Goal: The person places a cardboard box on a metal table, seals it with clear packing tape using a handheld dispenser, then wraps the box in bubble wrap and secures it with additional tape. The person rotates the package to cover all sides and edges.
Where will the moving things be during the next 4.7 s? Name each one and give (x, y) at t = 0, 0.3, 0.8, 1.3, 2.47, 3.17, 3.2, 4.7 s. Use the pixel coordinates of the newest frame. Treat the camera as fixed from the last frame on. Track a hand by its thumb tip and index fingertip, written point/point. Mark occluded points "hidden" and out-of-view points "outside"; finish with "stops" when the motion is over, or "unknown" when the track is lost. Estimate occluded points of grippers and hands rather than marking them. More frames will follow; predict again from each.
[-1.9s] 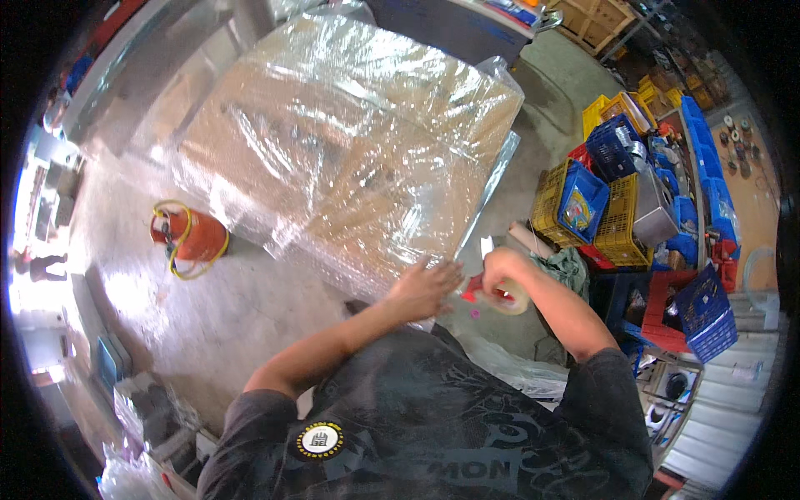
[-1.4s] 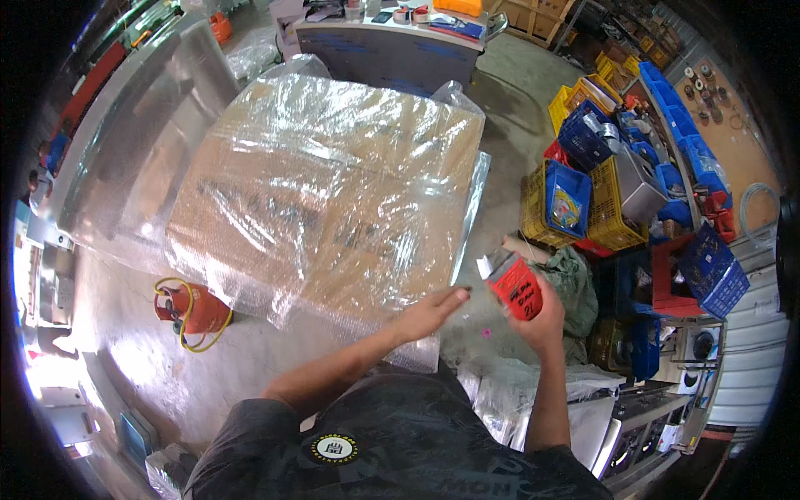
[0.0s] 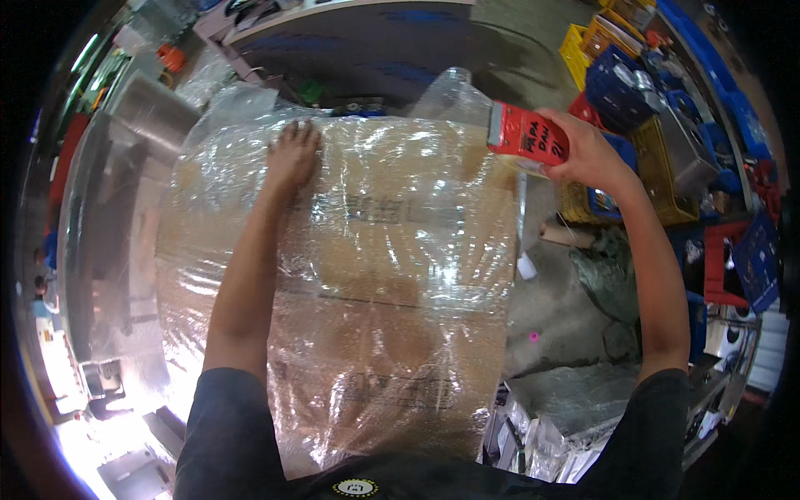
red packing tape dispenser: (526, 136) (576, 174) (580, 175) (570, 435) outside (578, 477) (576, 476) (571, 483)
clear bubble wrap sheet: (344, 275) (344, 275) (344, 275) (337, 258) (334, 299) (340, 319) (338, 323) (317, 330)
left hand: (317, 143)/(309, 123) (325, 137)/(296, 115) (328, 131)/(295, 108) (530, 163)/(557, 156) (442, 456)/(468, 465) (435, 474)/(446, 472) (436, 476)/(448, 473) (463, 412)/(472, 407)
right hand: (550, 171)/(541, 118) (591, 192)/(580, 149) (578, 190)/(580, 172) (558, 439)/(595, 421) outside (566, 473)/(586, 475) (564, 473)/(584, 474) (412, 412)/(442, 411)

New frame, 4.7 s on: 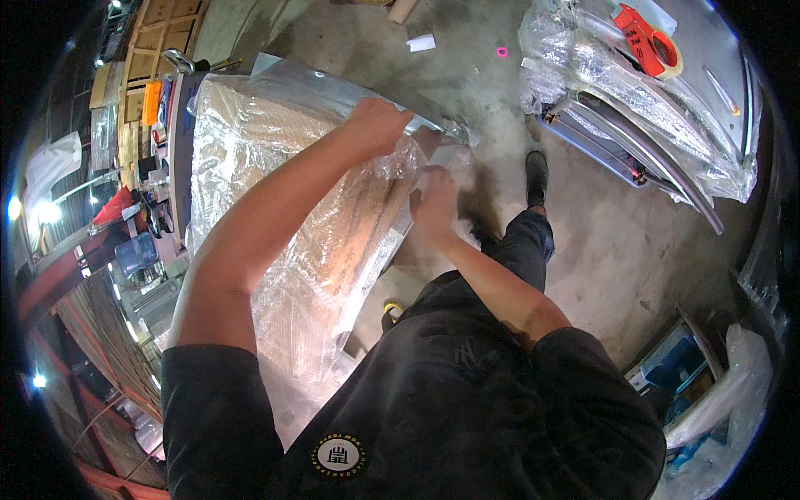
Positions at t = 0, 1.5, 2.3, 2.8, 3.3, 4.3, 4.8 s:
red packing tape dispenser: (648, 44) (648, 44) (648, 44) (648, 44) (714, 114) (476, 266) (454, 198)
clear bubble wrap sheet: (300, 237) (272, 216) (272, 196) (289, 223) stops
left hand: (388, 138)/(394, 127) (353, 149)/(330, 127) (362, 163)/(345, 143) (451, 179)/(443, 162) (470, 235)/(453, 199) (416, 263)/(433, 260) (322, 150)/(309, 145)
right hand: (410, 195)/(428, 165) (394, 156)/(403, 162) (554, 37)/(553, 25) (668, 58)/(668, 41) (755, 141)/(728, 113) (496, 283)/(491, 236) (477, 224)/(478, 179)

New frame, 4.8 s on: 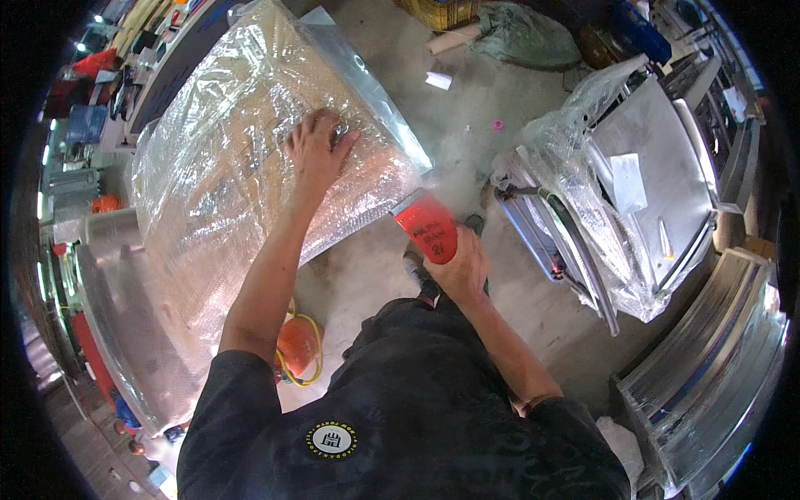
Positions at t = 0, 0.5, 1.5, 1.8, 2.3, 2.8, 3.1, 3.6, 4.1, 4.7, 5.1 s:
red packing tape dispenser: (426, 226) (416, 237) (422, 204) (431, 207) (429, 212) (443, 226) (432, 211) (411, 191) (414, 189) (415, 207) (415, 208)
clear bubble wrap sheet: (256, 175) (261, 181) (266, 171) (266, 171) (283, 164) (280, 172) (281, 175) (273, 183) (274, 179) (271, 168) (268, 174)
left hand: (342, 130)/(332, 119) (373, 178)/(383, 167) (392, 216)/(405, 220) (395, 198)/(409, 196) (377, 195)/(382, 189) (409, 193)/(401, 191) (374, 200)/(376, 195) (388, 219)/(396, 218) (379, 189)/(388, 189) (368, 188)/(375, 182) (376, 183)/(380, 179)
right hand: (432, 254)/(453, 221) (425, 263)/(445, 231) (431, 229)/(440, 183) (435, 230)/(447, 187) (432, 237)/(448, 196) (448, 250)/(463, 208) (439, 233)/(452, 195) (415, 215)/(429, 172) (418, 216)/(431, 173) (417, 230)/(432, 197) (418, 236)/(431, 199)

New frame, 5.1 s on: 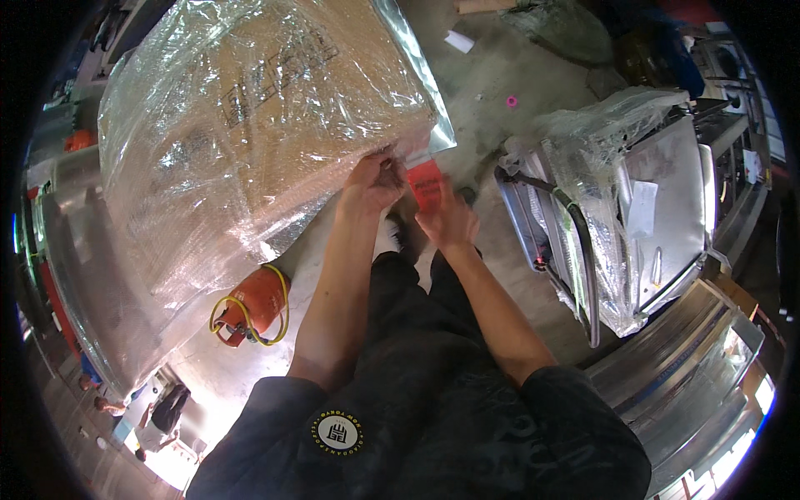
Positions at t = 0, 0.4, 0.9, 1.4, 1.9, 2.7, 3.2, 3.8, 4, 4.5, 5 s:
red packing tape dispenser: (425, 184) (441, 189) (509, 277) (506, 251) (537, 160) (220, 131) stops
clear bubble wrap sheet: (256, 119) (241, 118) (241, 117) (246, 115) (239, 112) (240, 115) (226, 127) (217, 122) (224, 125) (242, 142) (225, 147)
left hand: (387, 148)/(392, 144) (392, 127)/(401, 118) (415, 179)/(413, 171) (448, 152)/(428, 123) (313, 272)/(309, 276) (225, 265)/(225, 267) (221, 271)/(219, 268) (205, 270)/(211, 262) (218, 272)/(218, 258) (231, 283)/(232, 268) (223, 297)/(222, 290)
right hand: (422, 214)/(444, 176) (426, 189)/(439, 173) (507, 269)/(518, 254) (507, 251)/(521, 234) (548, 174)/(566, 138) (218, 288)/(229, 275) (178, 290)/(181, 279) (188, 297)/(192, 292) (190, 296)/(193, 288) (208, 289)/(212, 277) (191, 288)/(194, 289)

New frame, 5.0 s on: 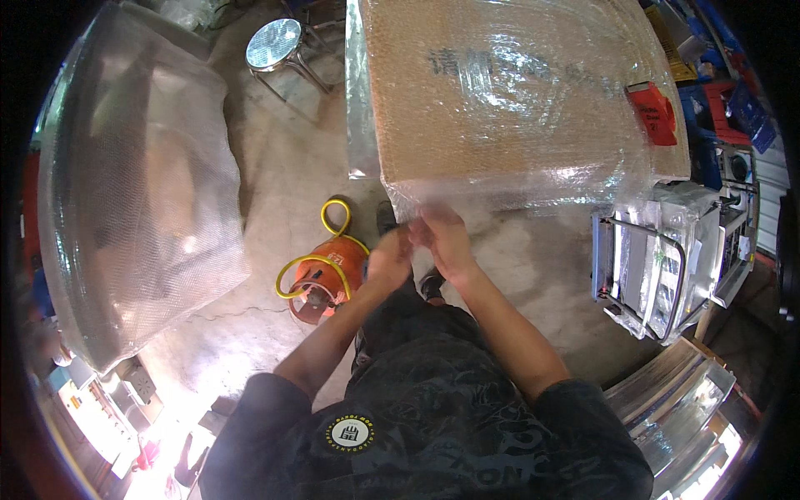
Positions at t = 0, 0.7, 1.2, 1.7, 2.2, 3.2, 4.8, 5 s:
red packing tape dispenser: (652, 114) (652, 114) (652, 114) (652, 114) (652, 114) (652, 114) (659, 106) (654, 171)
clear bubble wrap sheet: (519, 87) (522, 83) (509, 105) (503, 102) (497, 103) (501, 113) (510, 73) (521, 70)
left hand: (411, 244)/(409, 233) (419, 229)/(416, 207) (410, 186)/(371, 147) (406, 187)/(367, 146) (408, 185)/(400, 180) (401, 180)/(369, 147) (389, 183)/(403, 171) (394, 179)/(411, 171)
right hand: (427, 207)/(419, 211) (413, 191)/(416, 187) (438, 200)/(444, 199) (409, 194)/(399, 202) (404, 192)/(400, 194) (403, 193)/(396, 189) (658, 118)/(677, 107) (641, 187)/(666, 164)

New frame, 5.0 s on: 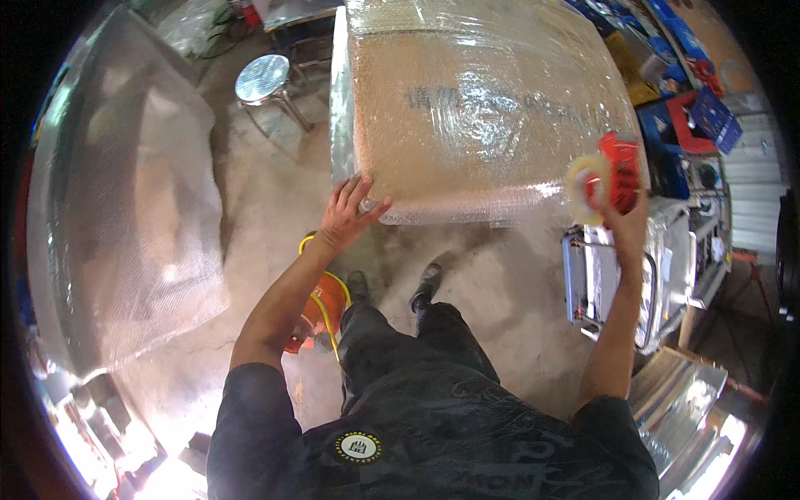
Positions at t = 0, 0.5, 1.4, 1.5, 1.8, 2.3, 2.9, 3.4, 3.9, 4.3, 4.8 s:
red packing tape dispenser: (608, 179) (396, 212) (416, 247) (419, 252) (405, 237) (390, 246) (389, 255) (478, 321) (575, 294) (576, 260) (553, 268)
clear bubble wrap sheet: (488, 106) (504, 103) (494, 138) (492, 139) (481, 151) (431, 179) (464, 98) stops
left hand: (373, 206)/(388, 198) (387, 207)/(393, 189) (381, 209)/(396, 197) (381, 208)/(395, 198) (377, 206)/(393, 192) (372, 212)/(373, 182) (393, 239)/(391, 220) (462, 283)/(461, 283) (574, 252)/(566, 253) (587, 145)/(586, 130) (585, 203)/(598, 175)
right hand: (595, 193)/(618, 171) (395, 226)/(439, 200) (396, 262)/(446, 234) (399, 273)/(446, 244) (388, 256)/(424, 234) (378, 259)/(402, 239) (387, 262)/(403, 241) (467, 341)/(497, 312) (557, 314)/(590, 286) (558, 279)/(585, 258) (539, 285)/(561, 265)

